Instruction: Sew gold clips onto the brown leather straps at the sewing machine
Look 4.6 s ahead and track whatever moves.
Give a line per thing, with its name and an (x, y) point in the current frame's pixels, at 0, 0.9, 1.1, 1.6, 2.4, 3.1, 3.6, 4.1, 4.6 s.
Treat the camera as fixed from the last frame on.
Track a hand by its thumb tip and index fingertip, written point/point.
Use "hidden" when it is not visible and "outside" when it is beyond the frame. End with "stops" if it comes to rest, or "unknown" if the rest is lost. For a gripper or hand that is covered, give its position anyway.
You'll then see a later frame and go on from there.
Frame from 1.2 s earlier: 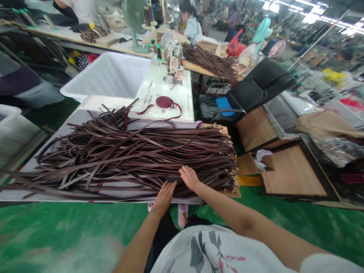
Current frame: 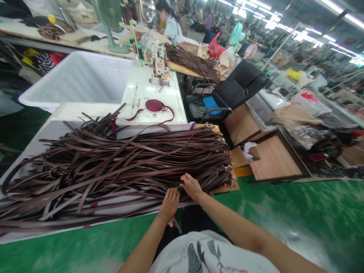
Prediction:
bundle of brown leather straps with gold clips: (139, 165) (145, 164) (145, 164) (146, 164) (146, 165) (145, 164) (146, 166) stops
right hand: (181, 185)/(181, 183) (182, 181)/(182, 180) (183, 182)/(182, 181) (182, 187)/(181, 183) (181, 178)/(181, 175) (182, 189)/(181, 188) (182, 182)/(181, 181) (180, 177)/(179, 173) (181, 185)/(181, 181)

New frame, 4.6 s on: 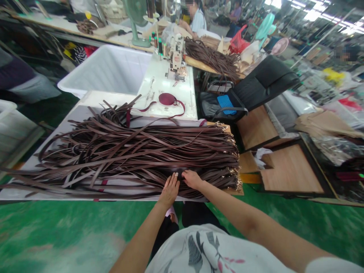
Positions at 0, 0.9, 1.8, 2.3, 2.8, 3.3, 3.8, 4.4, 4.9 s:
left hand: (177, 187)/(180, 181) (177, 187)/(181, 179) (179, 186)/(180, 179) (177, 186)/(179, 179) (178, 186)/(182, 180) (182, 190)/(182, 179) (179, 186)/(182, 179) (181, 189)/(182, 176) (179, 189)/(183, 174)
right hand: (182, 179)/(183, 176) (184, 173)/(182, 171) (186, 166)/(184, 160) (185, 173)/(184, 174) (184, 171)/(185, 170) (187, 172)/(186, 173) (187, 171)/(186, 169) (189, 169)/(187, 170) (188, 161)/(187, 160)

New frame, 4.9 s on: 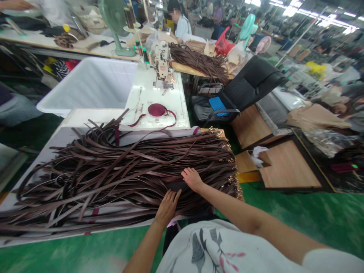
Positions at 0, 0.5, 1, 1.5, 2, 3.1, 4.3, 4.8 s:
right hand: (183, 178)/(183, 177) (182, 183)/(184, 180) (183, 184)/(185, 184) (181, 190)/(182, 190) (187, 180)/(187, 179) (186, 176)/(185, 175) (181, 179)/(180, 178) (184, 187)/(185, 185)

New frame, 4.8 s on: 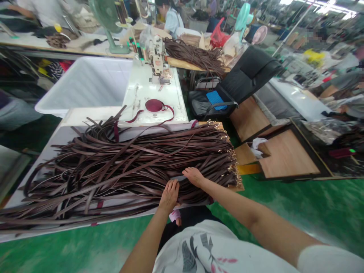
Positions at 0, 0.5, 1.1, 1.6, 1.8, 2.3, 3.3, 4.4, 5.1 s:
bundle of brown leather straps with gold clips: (142, 169) (145, 166) (148, 164) stops
left hand: (182, 197)/(180, 184) (182, 201)/(181, 184) (181, 198)/(181, 181) (184, 196)/(181, 181) (180, 187)/(179, 180) stops
right hand: (184, 176)/(184, 175) (185, 175)/(185, 172) (184, 173)/(184, 171) (182, 172)/(183, 170) (183, 173)/(183, 172) (183, 172)/(181, 172) (184, 167)/(182, 166) (183, 170)/(183, 169) (183, 167)/(182, 166)

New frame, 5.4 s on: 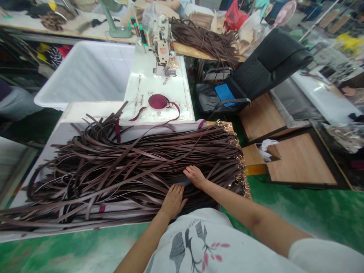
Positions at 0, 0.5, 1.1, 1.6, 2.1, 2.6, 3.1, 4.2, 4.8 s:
right hand: (187, 174)/(185, 174) (189, 185)/(192, 183) (187, 175)/(188, 174) (187, 175)/(187, 174) (187, 178)/(188, 177) (190, 177)/(189, 178) (188, 183)/(188, 183) (185, 173)/(185, 173) (187, 172)/(186, 172)

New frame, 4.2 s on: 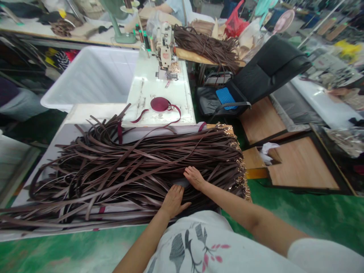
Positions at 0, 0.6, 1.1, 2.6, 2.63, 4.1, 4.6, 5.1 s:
right hand: (186, 175)/(186, 175) (188, 173)/(186, 174) (188, 174)/(187, 173) (188, 175)/(187, 174) (187, 176)/(187, 175) (188, 185)/(188, 184) (185, 176)/(184, 175) (186, 176)/(185, 173)

